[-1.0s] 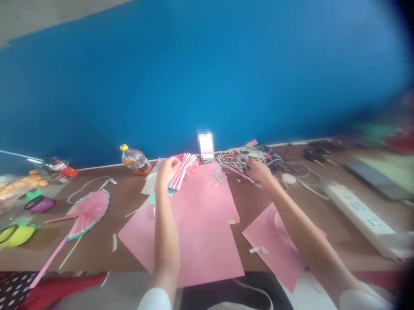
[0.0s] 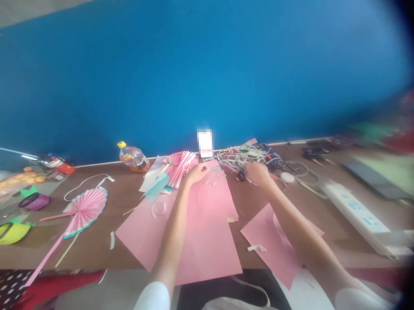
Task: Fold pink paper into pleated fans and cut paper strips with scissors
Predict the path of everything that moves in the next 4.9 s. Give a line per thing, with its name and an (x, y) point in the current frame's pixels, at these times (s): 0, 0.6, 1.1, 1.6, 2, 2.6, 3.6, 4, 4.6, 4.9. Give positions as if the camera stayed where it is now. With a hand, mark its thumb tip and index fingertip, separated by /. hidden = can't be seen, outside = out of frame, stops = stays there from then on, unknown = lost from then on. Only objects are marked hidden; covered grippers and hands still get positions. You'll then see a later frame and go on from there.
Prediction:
left hand: (208, 170)/(208, 173) (190, 161)/(188, 159) (218, 180)/(215, 177) unknown
right hand: (248, 171)/(246, 170) (241, 171)/(244, 167) (243, 176)/(243, 167) (254, 168)/(249, 161) (259, 163)/(254, 160) (227, 183)/(214, 185) (235, 167)/(233, 167) (237, 167)/(236, 167) (230, 164)/(228, 166) (233, 160)/(229, 161)

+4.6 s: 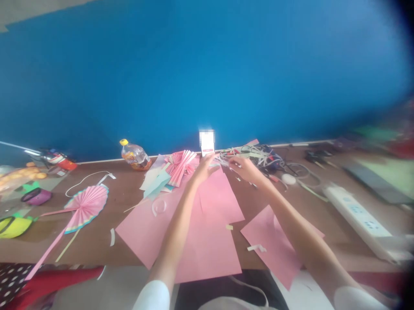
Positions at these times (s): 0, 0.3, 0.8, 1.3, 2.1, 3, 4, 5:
left hand: (220, 166)/(220, 157) (223, 167)/(222, 170) (224, 165)/(223, 167) (225, 167)/(225, 170) (222, 172)/(220, 174) (226, 172)/(225, 174) (228, 169)/(226, 174) (223, 167)/(224, 172)
right hand: (231, 164)/(229, 166) (234, 161)/(230, 162) (247, 162)/(242, 163) (237, 166)/(228, 166) (228, 165)/(222, 164) (227, 166)/(225, 166) (228, 167)/(228, 171) (230, 164)/(229, 166)

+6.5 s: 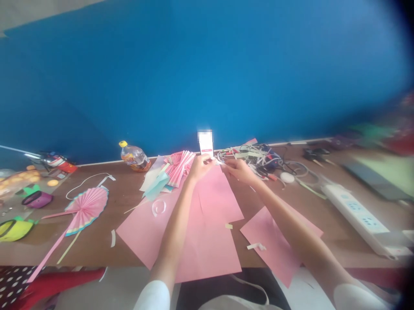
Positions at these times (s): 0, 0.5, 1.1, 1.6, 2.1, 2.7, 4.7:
left hand: (216, 160)/(217, 162) (212, 161)/(215, 163) (208, 160)/(211, 161) (204, 159)/(205, 163) (204, 161)/(204, 166) (207, 161)/(210, 156) (216, 166)/(211, 167)
right hand: (223, 166)/(225, 171) (228, 163)/(229, 160) (223, 169)/(226, 174) stops

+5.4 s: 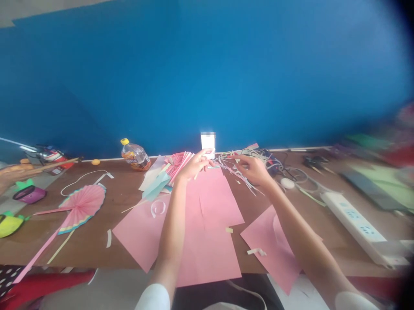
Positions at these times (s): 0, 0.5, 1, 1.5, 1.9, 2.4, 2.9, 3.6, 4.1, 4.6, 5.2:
thin pale paper strip: hidden hidden (222, 165) (224, 166) (221, 166) (221, 168) (220, 167) (219, 171) (219, 173) (214, 169) (214, 169)
left hand: (210, 163)/(214, 151) (219, 163)/(224, 155) (224, 173)/(231, 165) (225, 174)/(232, 166) (219, 172)/(221, 167) (217, 173)/(219, 173) (216, 170)/(214, 174) (218, 174)/(218, 176) (219, 177)/(220, 179) (205, 178)/(205, 172) (208, 185)/(209, 178)
right hand: (238, 165)/(232, 159) (237, 176)/(232, 172) (230, 164)/(228, 163) (226, 167)/(227, 160) (229, 164)/(230, 159) (230, 163)/(227, 160) (228, 165)/(230, 166) (233, 164)/(231, 164) (223, 176)/(222, 178) (234, 170)/(236, 175) (232, 169)/(237, 173)

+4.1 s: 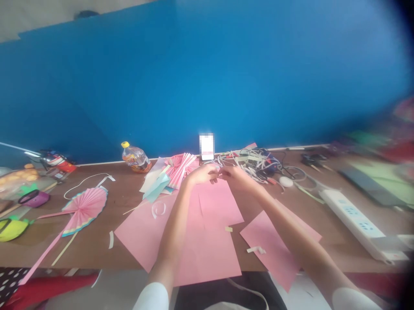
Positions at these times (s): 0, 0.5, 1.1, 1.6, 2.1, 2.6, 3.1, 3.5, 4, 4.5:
small pink paper sheet: (219, 201) (219, 201) (219, 201) (222, 188) (220, 180) (221, 180) (219, 184) (219, 186) (220, 196) (218, 206)
thin pale paper strip: (218, 173) (212, 169) (212, 169) hidden hidden hidden hidden hidden hidden (223, 163)
left hand: (218, 176)/(219, 178) (204, 179)/(204, 173) (208, 185)/(209, 178) (221, 169)/(221, 161) (221, 161)/(218, 154) (221, 158)/(223, 160) (217, 158)/(217, 160) (216, 161)/(216, 163) (218, 171)/(215, 163) (224, 160)/(227, 162)
right hand: (222, 176)/(220, 178) (232, 170)/(235, 175) (231, 168)/(235, 173) (229, 168)/(229, 172) (233, 160)/(236, 165) (229, 166)/(233, 171) (236, 164)/(231, 161) (234, 167)/(233, 166) (237, 166)/(237, 168) (232, 165)/(231, 167)

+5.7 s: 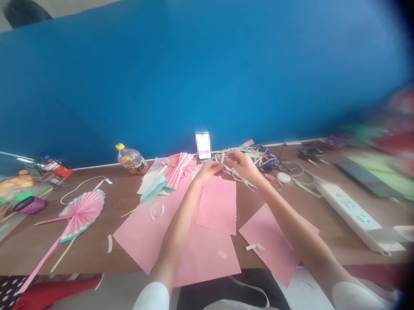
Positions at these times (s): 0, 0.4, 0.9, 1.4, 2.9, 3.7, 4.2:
right hand: (228, 160)/(226, 157) (225, 166)/(226, 168) (227, 162)/(231, 166) (228, 163)/(225, 164) (226, 166)/(226, 167) (225, 166)/(224, 170) (225, 165)/(225, 159)

